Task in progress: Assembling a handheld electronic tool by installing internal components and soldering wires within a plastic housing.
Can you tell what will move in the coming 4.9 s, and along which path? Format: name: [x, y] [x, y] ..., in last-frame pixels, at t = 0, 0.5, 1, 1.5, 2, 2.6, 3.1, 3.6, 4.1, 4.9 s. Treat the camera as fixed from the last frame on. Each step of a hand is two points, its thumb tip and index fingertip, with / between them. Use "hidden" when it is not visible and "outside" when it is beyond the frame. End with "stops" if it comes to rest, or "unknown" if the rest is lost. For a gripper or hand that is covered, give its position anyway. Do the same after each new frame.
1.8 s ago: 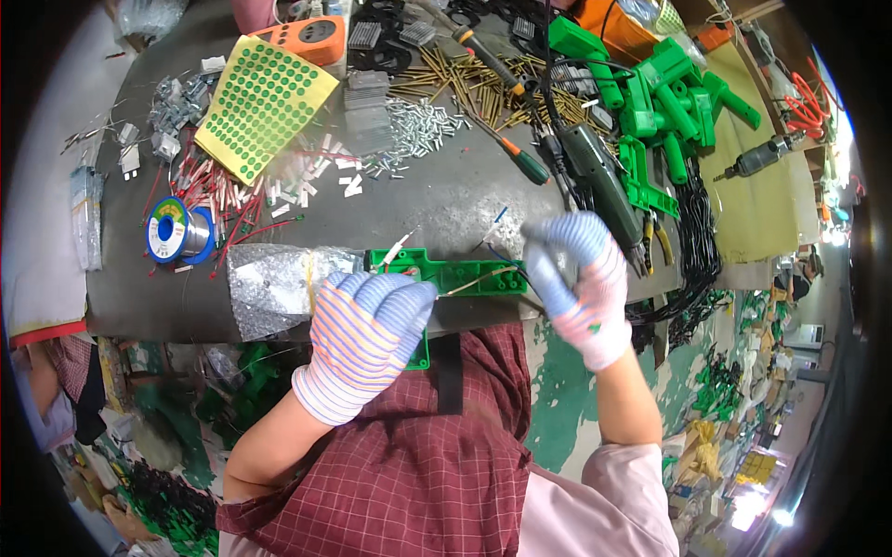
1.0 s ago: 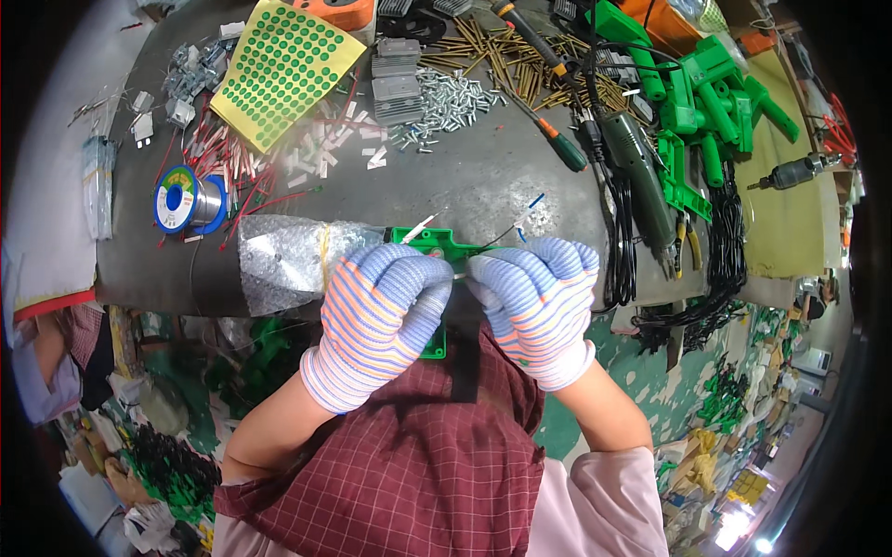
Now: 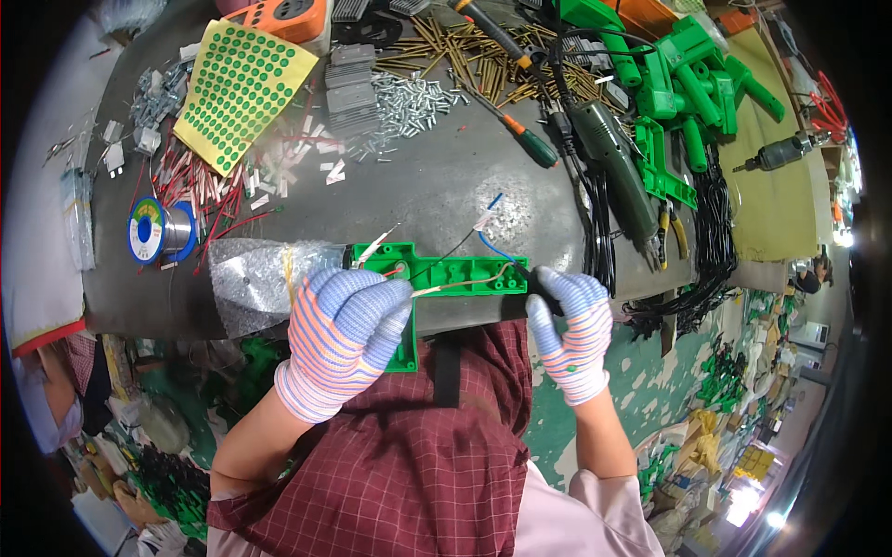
green plastic tool housing with bubble-wrapped metal barrel: [404, 273] [424, 271] [424, 271] [424, 271] [424, 271] [424, 271] [420, 276] [416, 287] [415, 264] [422, 262]
small grey metal switch: hidden hidden hidden hidden [544, 446] [553, 407] [531, 394] [519, 389] [469, 368] hidden
black power cord with blue and brown leads: [537, 285] [561, 279] [536, 292] [549, 279] stops
left hand: [409, 312]/[408, 291] [381, 320]/[372, 289] [162, 142]/[160, 147] unknown
right hand: [537, 302]/[545, 276] [557, 288]/[582, 241] [546, 311]/[557, 280] [549, 322]/[550, 310] [520, 422]/[515, 393] [563, 361]/[540, 346] [523, 328]/[496, 320] [511, 347]/[491, 331] [461, 331]/[439, 304] [427, 341]/[416, 317]

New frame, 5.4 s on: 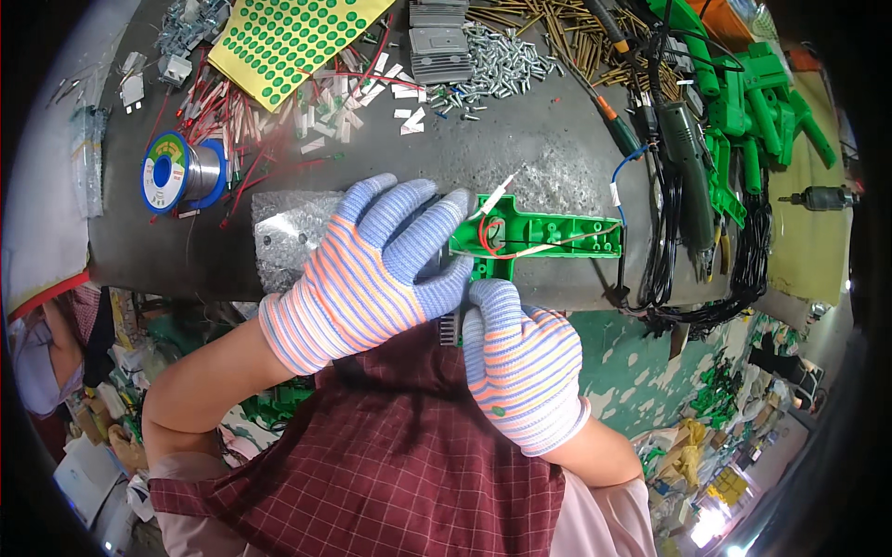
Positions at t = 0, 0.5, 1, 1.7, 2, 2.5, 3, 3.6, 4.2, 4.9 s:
green plastic tool housing with bubble-wrapped metal barrel: [495, 235] [495, 237] [496, 213] [499, 211] [495, 210] [495, 210] [497, 213] [499, 211] [496, 192] [495, 197]
small grey metal switch: hidden [505, 396] [495, 378] [516, 339] [526, 320] [539, 292] [491, 300] [490, 296] [482, 275] [504, 287]
black power cord with blue and brown leads: [622, 267] [622, 267] [622, 267] [622, 267] [622, 267] [622, 267] [622, 267] [622, 267] [622, 267] [617, 167]
left hand: [441, 277]/[466, 250] [437, 267]/[467, 240] [439, 240]/[460, 223] [442, 243]/[465, 230] [445, 242]/[462, 227] [443, 244]/[464, 228] [440, 244]/[465, 233] [440, 242]/[468, 230] [432, 214]/[465, 201] [475, 306]/[480, 264]
right hand: [477, 321]/[480, 297] [482, 404]/[494, 332] [509, 349]/[484, 312] [506, 324]/[529, 284] [506, 319]/[492, 302] [535, 327]/[560, 266] [511, 341]/[498, 318] [505, 322]/[504, 300] [476, 306]/[492, 268] [568, 215]/[575, 180]

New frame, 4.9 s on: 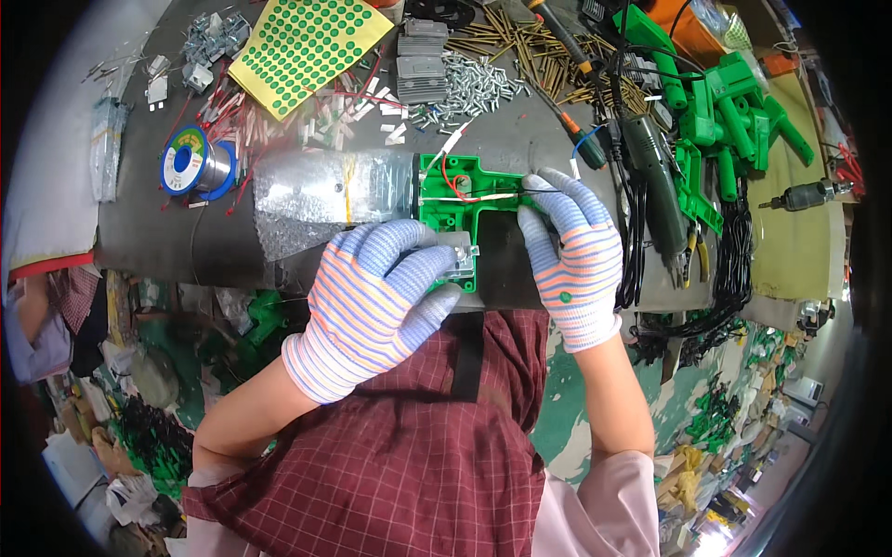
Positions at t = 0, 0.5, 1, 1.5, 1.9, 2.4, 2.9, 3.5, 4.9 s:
small grey metal switch: [457, 256] [461, 261] [467, 277] [457, 266] stops
soldering iron with black and orange handle: [557, 31] [557, 31] [557, 31] [557, 31] [557, 31] [557, 31] [557, 31] [556, 26] [637, 217]
strand of solder wire: hidden hidden hidden hidden [186, 245] [241, 366] [414, 333] [410, 308] [420, 230]
black power cord with blue and brown leads: [574, 170] [519, 223] [516, 209] [548, 263] stops
left hand: [444, 294]/[447, 253] [442, 291]/[441, 263] [435, 308]/[444, 310] [429, 301]/[445, 300] [373, 374]/[379, 359] [347, 371]/[354, 339] [404, 360]/[407, 335] [391, 331]/[387, 311] [387, 235]/[388, 221]
right hand: [531, 216]/[534, 183] [490, 265]/[494, 249] [495, 262]/[477, 247] [502, 270]/[492, 235] [522, 348]/[511, 317] [378, 413]/[359, 360] [440, 348]/[441, 319] [585, 21]/[559, 15] [652, 198]/[639, 194]

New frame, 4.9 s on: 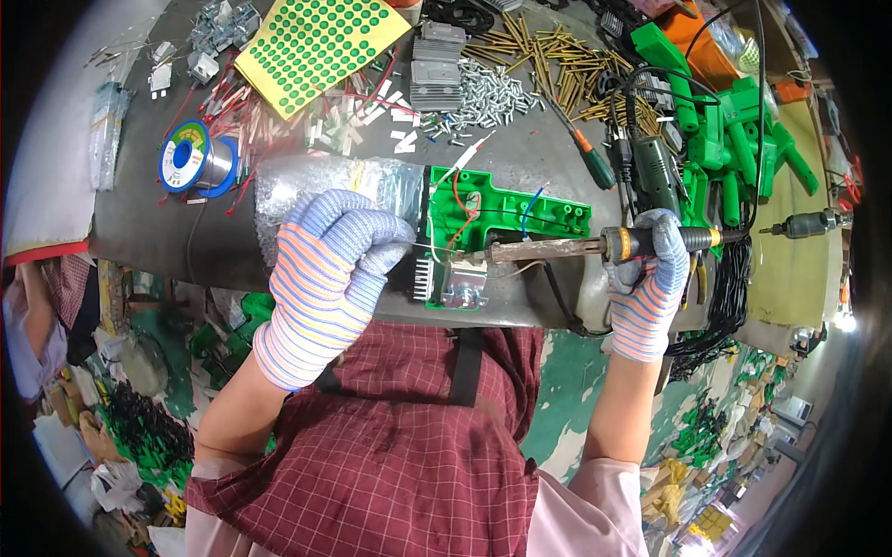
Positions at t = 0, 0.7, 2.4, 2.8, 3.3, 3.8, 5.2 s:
strand of solder wire: [428, 246] [432, 247] [439, 238] [329, 274] stops
red wire with white sleeve: [467, 156] [467, 156] [467, 156] [467, 156] [469, 214] [480, 204] [482, 210]
left hand: [392, 248]/[395, 234] [400, 255]/[402, 239] [411, 247]/[415, 227] [420, 139]/[421, 132] [472, 193]/[479, 186] [465, 220]/[484, 201] unknown
right hand: [661, 224]/[647, 218] [665, 223]/[649, 222] [665, 231]/[648, 228] [663, 230]/[647, 229] [666, 232]/[651, 228] [666, 243]/[654, 234] [665, 231]/[653, 228]

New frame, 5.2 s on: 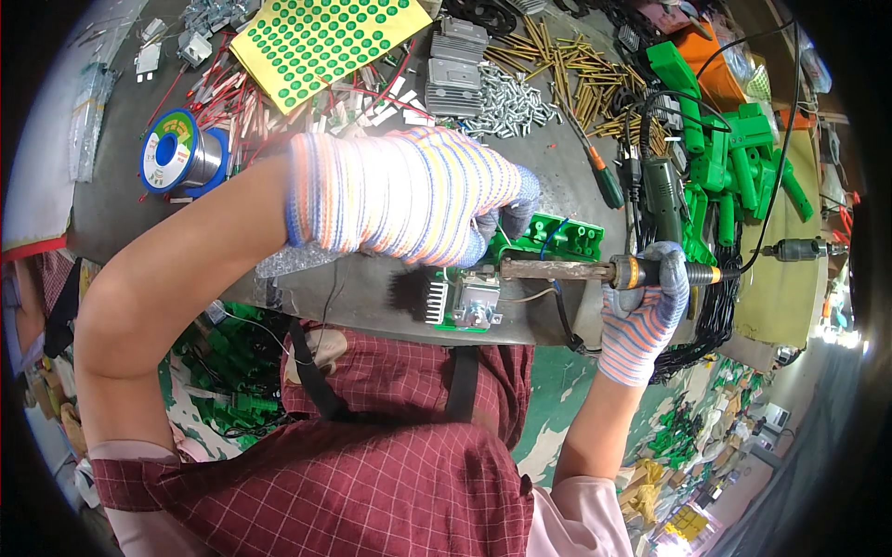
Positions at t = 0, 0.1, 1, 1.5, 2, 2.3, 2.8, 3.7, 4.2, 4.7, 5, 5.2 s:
strand of solder wire: [332, 292] [332, 292] [332, 292] [332, 292] [332, 292] [332, 292] [383, 281] [468, 262] [464, 264] [468, 265] [476, 270] hidden
red wire with white sleeve: [501, 231] [501, 231] [500, 238] [500, 241] [497, 232] [494, 239] [497, 240] [475, 239] stops

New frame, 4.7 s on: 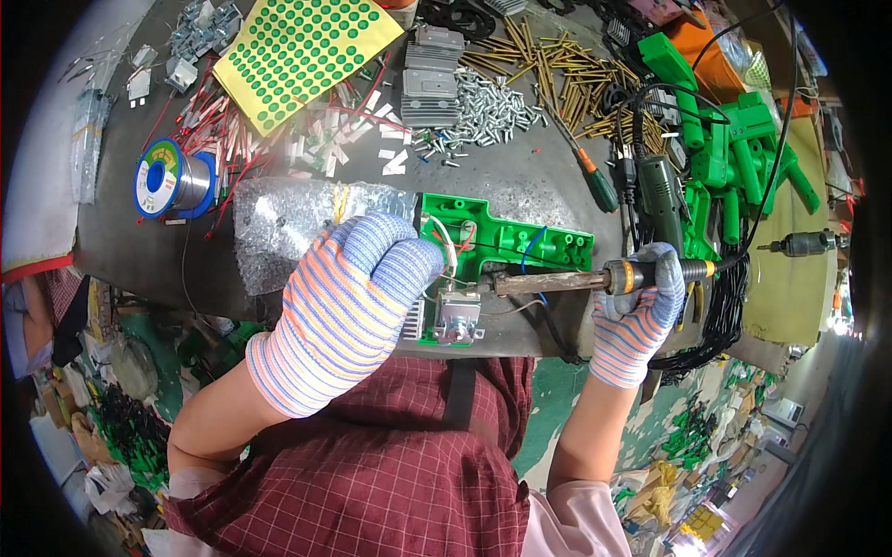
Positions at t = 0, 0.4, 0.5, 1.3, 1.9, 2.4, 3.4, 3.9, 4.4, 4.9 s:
green plastic tool housing with bubble-wrapped metal barrel: [464, 241] [464, 241] [464, 241] [464, 241] [464, 241] [464, 241] [497, 245] [513, 248] stops
soldering iron with black and orange handle: [643, 276] [643, 278] [643, 275] [643, 274] [644, 278] [693, 287] [554, 38] outside stops
black power cord with blue and brown leads: [552, 326] [552, 326] [552, 326] [552, 326] [552, 326] [552, 326] [552, 326] [553, 311] [540, 292] [552, 243]
left hand: [409, 278]/[422, 257] [415, 277]/[435, 258] [420, 278]/[442, 260] [330, 375]/[332, 361] [524, 231]/[519, 202] [493, 210]/[496, 194] [383, 181]/[386, 160] [489, 250]/[498, 222] [514, 238]/[513, 220] [531, 232]/[521, 215]
right hand: [668, 264]/[658, 252] [672, 266]/[660, 252] [671, 265]/[659, 252] [671, 263]/[658, 250] [667, 263]/[653, 256] [723, 276]/[707, 261] [533, 7]/outside [564, 307]/[576, 296] [544, 287]/[547, 270] [544, 262]/[558, 249]

